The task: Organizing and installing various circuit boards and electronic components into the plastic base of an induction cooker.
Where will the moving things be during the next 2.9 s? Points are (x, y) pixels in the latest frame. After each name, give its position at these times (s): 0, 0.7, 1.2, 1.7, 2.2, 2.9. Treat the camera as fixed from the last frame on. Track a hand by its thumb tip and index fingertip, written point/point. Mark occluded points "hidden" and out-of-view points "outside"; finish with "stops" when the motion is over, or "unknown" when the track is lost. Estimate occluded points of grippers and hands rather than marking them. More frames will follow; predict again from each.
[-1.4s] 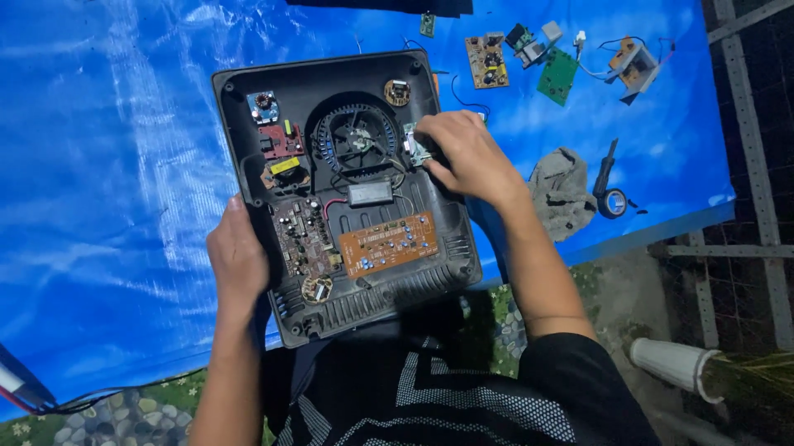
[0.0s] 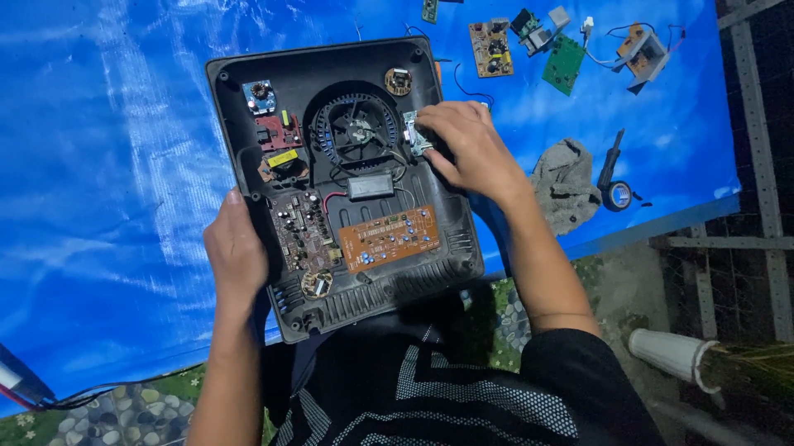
left hand: (228, 200)/(260, 192) (235, 199)/(258, 197) (235, 199)/(259, 204) (236, 201)/(261, 192) (239, 201)/(261, 215) (239, 200)/(264, 207)
right hand: (426, 152)/(417, 120) (429, 108)/(424, 78) (411, 95)/(405, 64) (437, 157)/(420, 112) (433, 144)/(428, 103) (433, 148)/(424, 100)

